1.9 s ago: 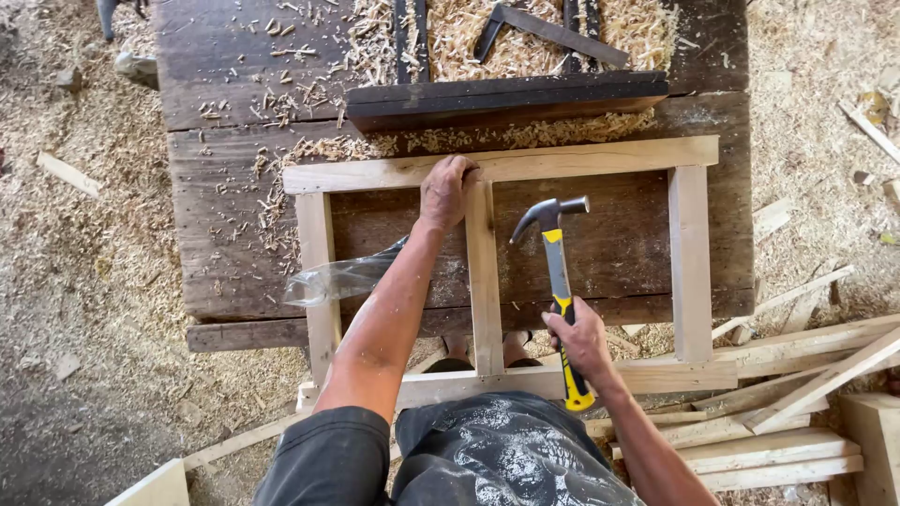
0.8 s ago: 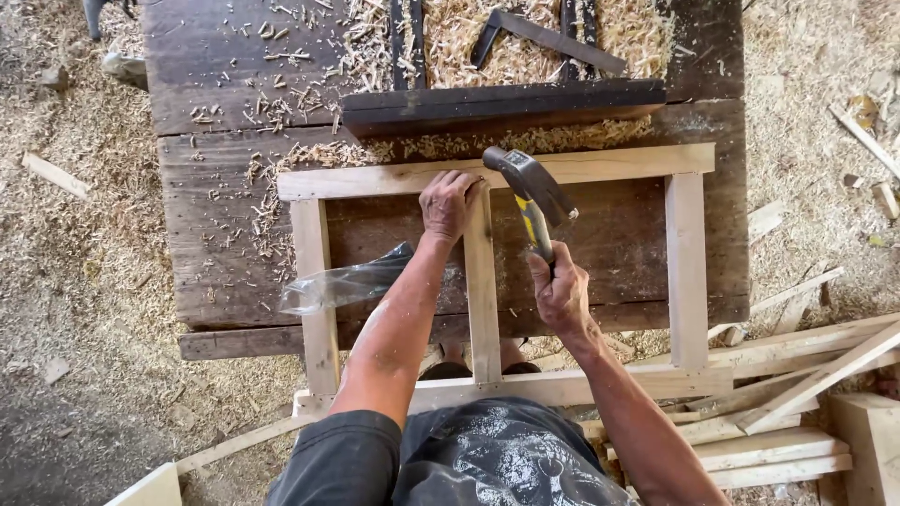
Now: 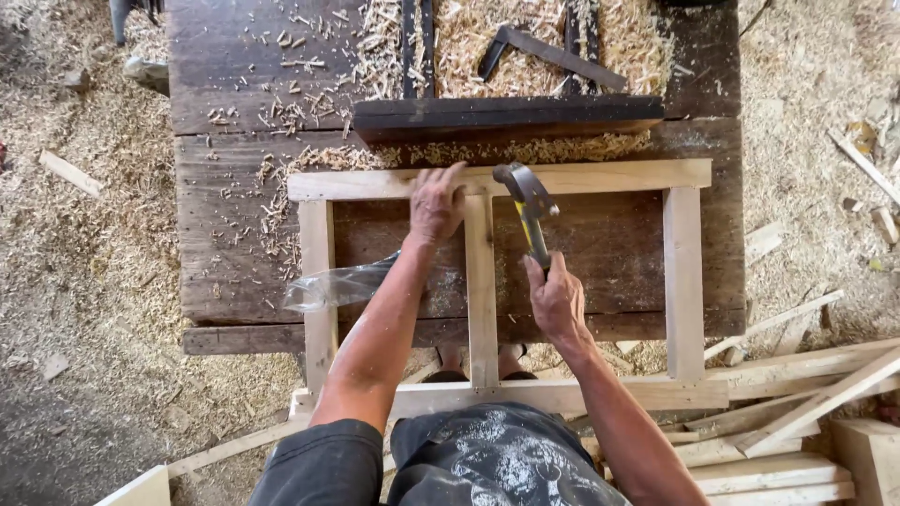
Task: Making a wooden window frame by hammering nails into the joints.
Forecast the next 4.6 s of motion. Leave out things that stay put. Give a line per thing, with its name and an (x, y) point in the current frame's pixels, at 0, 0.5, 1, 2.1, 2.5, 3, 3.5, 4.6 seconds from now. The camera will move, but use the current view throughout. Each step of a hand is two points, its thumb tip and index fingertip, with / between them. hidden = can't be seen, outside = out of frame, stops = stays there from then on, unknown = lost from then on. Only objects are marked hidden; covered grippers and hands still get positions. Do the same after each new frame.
yellow and black claw hammer: (530, 222) (536, 221) (545, 225) (516, 208) (534, 230) (543, 228) (542, 227) (503, 195)
left hand: (463, 184)/(467, 164) (456, 177)/(452, 165) (457, 175)/(456, 162) (459, 172)/(458, 162) (490, 237)/(494, 221) (508, 243)/(511, 235) (501, 231)/(504, 231) (465, 164)/(466, 156)
right hand: (529, 260)/(540, 262) (533, 256)/(539, 258) (533, 251)/(540, 255) (519, 241)/(536, 251) (504, 257)/(520, 254) (521, 251)/(530, 247) (517, 245)/(529, 244) (510, 232)/(521, 234)

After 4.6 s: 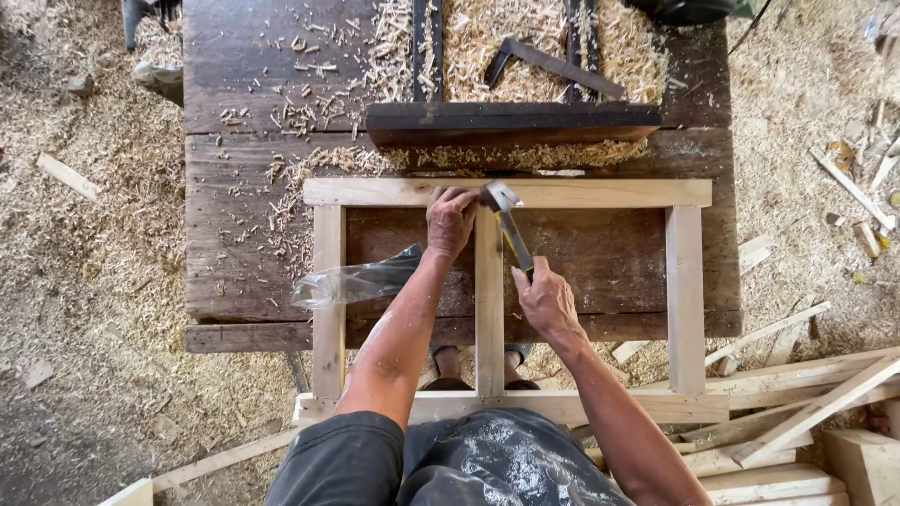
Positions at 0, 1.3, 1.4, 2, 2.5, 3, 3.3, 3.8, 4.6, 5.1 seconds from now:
yellow and black claw hammer: (512, 233) (530, 209) (534, 214) (526, 222) (544, 240) (577, 266) (591, 281) stops
clear plastic bag of nails: (359, 280) (359, 280) (359, 280) (359, 280) (362, 287) (360, 287) (429, 310) (465, 336) (439, 366) (439, 345)
left hand: (476, 201)/(477, 195) (447, 191)/(441, 166) (447, 189)/(442, 165) (442, 194)/(442, 172) (313, 273)/(311, 267) (330, 292)/(343, 286) (416, 316)/(422, 292) (409, 315)/(405, 305) (407, 285)/(419, 286) (417, 266)/(413, 266)
right hand: (517, 269)/(528, 271) (527, 239)/(535, 245) (528, 242)/(541, 244) (527, 250)/(545, 250) (534, 251)/(554, 253) (571, 281)/(596, 270) (447, 297)/(469, 283) (415, 308)/(420, 304) (422, 298)/(421, 289) (426, 293)/(422, 283)

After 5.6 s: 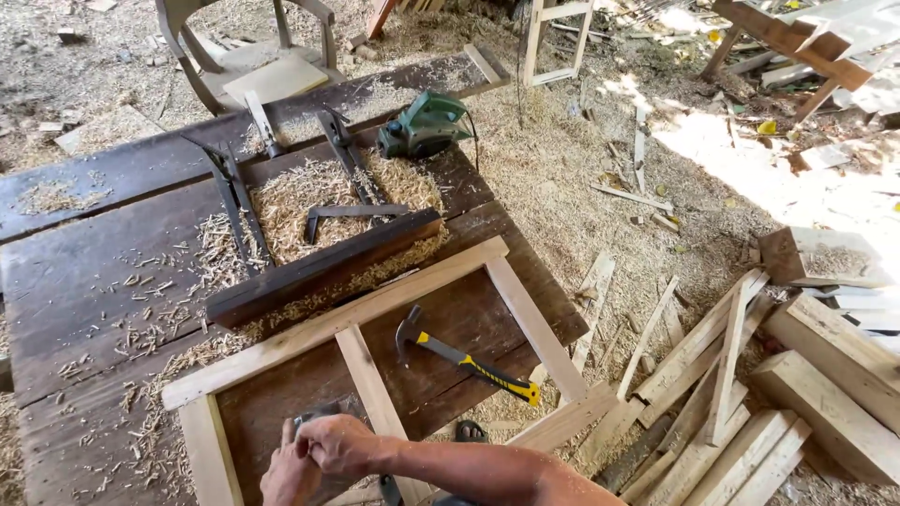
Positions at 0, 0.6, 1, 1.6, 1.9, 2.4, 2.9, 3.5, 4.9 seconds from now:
clear plastic bag of nails: (315, 419) (309, 430) (301, 450) (278, 447) (305, 442) (296, 459) (276, 468) (284, 463) (279, 442)
left hand: (320, 445)/(309, 427) (324, 452)/(301, 438) (304, 451)/(296, 455) (265, 447)/(264, 439) (306, 450)/(295, 441) (309, 457)/(307, 458) (296, 462)/(288, 465) (298, 460)/(290, 474) (279, 438)/(275, 449)
right hand: (308, 451)/(300, 453) (321, 452)/(308, 455) (342, 462)/(335, 464) (376, 426)/(369, 427) (339, 432)/(339, 428) (309, 446)/(299, 440) (295, 460)/(283, 456) (308, 451)/(297, 444) (340, 424)/(340, 421)

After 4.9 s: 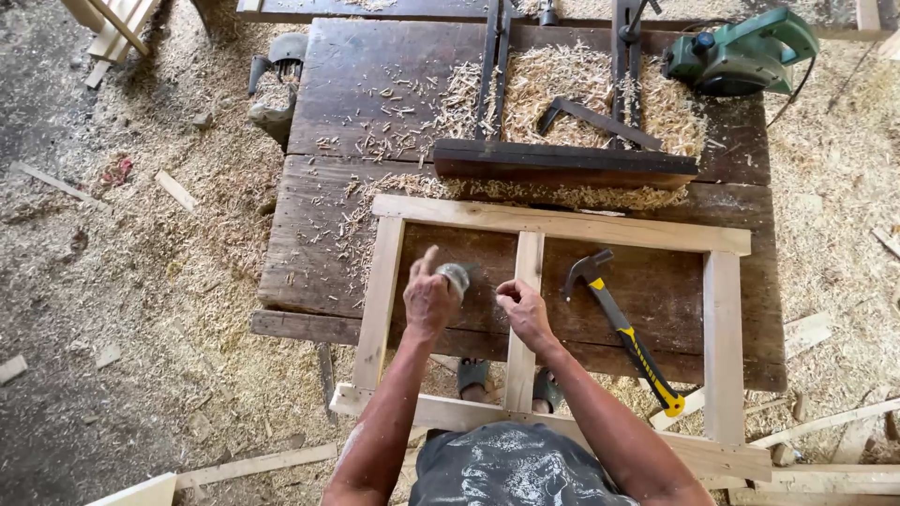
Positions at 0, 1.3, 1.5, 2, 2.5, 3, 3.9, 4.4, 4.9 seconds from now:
yellow and black claw hammer: (620, 323) (620, 323) (620, 323) (620, 323) (620, 323) (606, 300) (777, 367) (758, 348) (726, 278)
clear plastic bag of nails: (453, 280) (424, 276) stops
small bunch of nails: hidden (464, 290) (470, 305) (510, 316) (502, 321) (479, 323) (484, 293) (484, 297) (489, 218)
left hand: (450, 276)/(443, 282) (456, 286)/(465, 287) (467, 298)/(471, 301) (497, 314)/(511, 312) (486, 318)/(491, 327) (473, 318)/(476, 325) (478, 295)/(485, 295) (480, 298)/(482, 297) (488, 218)/(492, 223)
right hand: (499, 295)/(499, 292) (475, 292)/(473, 286) (474, 309)/(475, 301) (513, 318)/(519, 325) (519, 317)/(516, 330) (533, 322)/(540, 307) (706, 384)/(695, 391) (693, 365)/(681, 357) (670, 301)/(681, 286)

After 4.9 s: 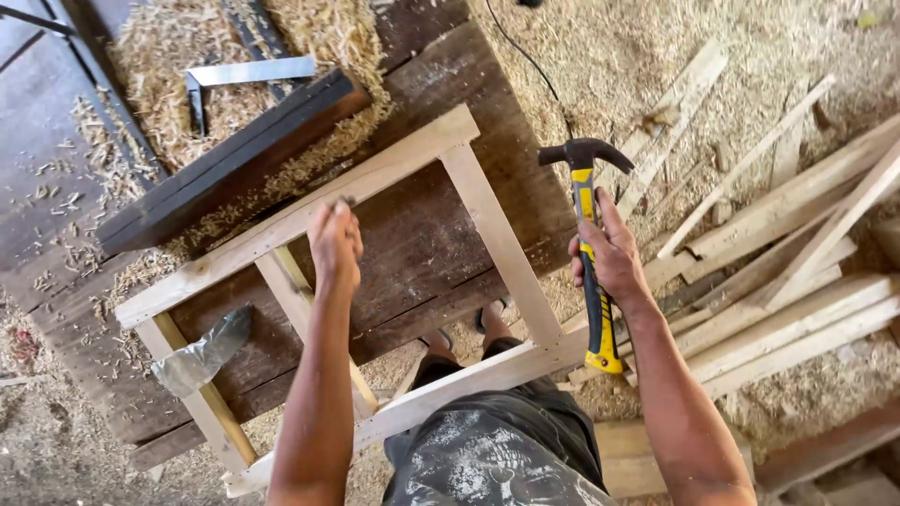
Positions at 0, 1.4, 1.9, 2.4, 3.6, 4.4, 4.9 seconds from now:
yellow and black claw hammer: (591, 247) (526, 197) (537, 247) (527, 252) (505, 157) (490, 158) (568, 223)
small bunch of nails: (345, 202) hidden (388, 139) (441, 129) (452, 132) hidden hidden
left hand: (341, 204)/(353, 204) (357, 146)/(353, 140) (381, 130)/(389, 137) (452, 126)/(451, 125) (466, 130)/(462, 124) (469, 135)/(463, 130) (438, 116)/(437, 108)
right hand: (584, 219)/(599, 183) (516, 204)/(525, 163) (544, 238)/(559, 201) (539, 250)/(553, 209) (525, 201)/(533, 209) (518, 202)/(529, 209) (576, 236)/(585, 233)

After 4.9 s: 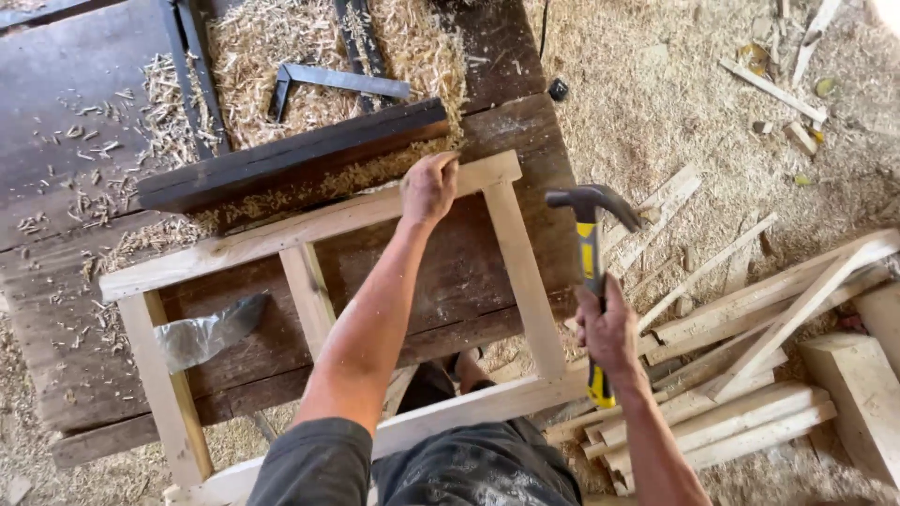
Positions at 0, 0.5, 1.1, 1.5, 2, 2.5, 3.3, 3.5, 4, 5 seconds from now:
yellow and black claw hammer: (591, 278) (620, 205) (576, 85) (586, 112) (578, 221) (528, 195) (538, 199) (539, 202) (542, 205) (556, 199)
wooden window frame: (318, 326) (319, 318) (315, 282) (316, 290) (331, 316) (323, 309) (321, 307) (325, 317) (335, 318) (335, 318)
left hand: (457, 154)/(457, 146) (460, 159)/(449, 165) (455, 165)/(446, 176) (456, 163)/(446, 176) (440, 162)/(430, 173) (442, 160)/(433, 170) (445, 158)/(435, 169) (441, 159)/(432, 168) (447, 219)/(447, 206) (499, 238)/(499, 225)
right hand: (579, 282)/(585, 279) (605, 190)/(599, 177) (524, 106)/(543, 106) (531, 102)/(542, 108) (565, 240)/(565, 237) (537, 216)/(541, 221) (542, 222)/(555, 231) (541, 226)/(550, 226) (514, 239)/(530, 232) (531, 225)/(541, 219)

